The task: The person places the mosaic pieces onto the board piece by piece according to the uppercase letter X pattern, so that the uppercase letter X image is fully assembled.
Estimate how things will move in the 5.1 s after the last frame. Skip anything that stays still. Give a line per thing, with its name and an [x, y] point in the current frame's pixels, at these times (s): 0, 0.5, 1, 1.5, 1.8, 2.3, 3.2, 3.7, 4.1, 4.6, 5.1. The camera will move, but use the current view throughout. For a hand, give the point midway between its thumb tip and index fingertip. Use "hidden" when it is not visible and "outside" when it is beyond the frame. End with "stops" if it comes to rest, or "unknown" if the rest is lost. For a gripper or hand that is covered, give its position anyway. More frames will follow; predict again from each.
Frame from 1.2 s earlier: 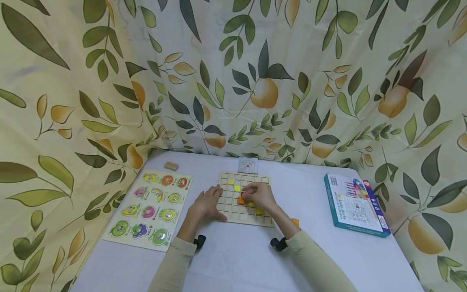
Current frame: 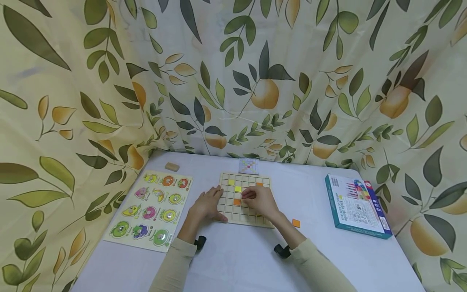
orange square mosaic tile: [296, 223] [297, 222] [298, 220] [299, 219] [297, 216] [283, 209] [249, 200] [235, 205] [230, 207] stops
right hand: [251, 197] [276, 200] [294, 214] [301, 221] [301, 215] [291, 205] [259, 195] [246, 198] [240, 200] [238, 203] [240, 204]

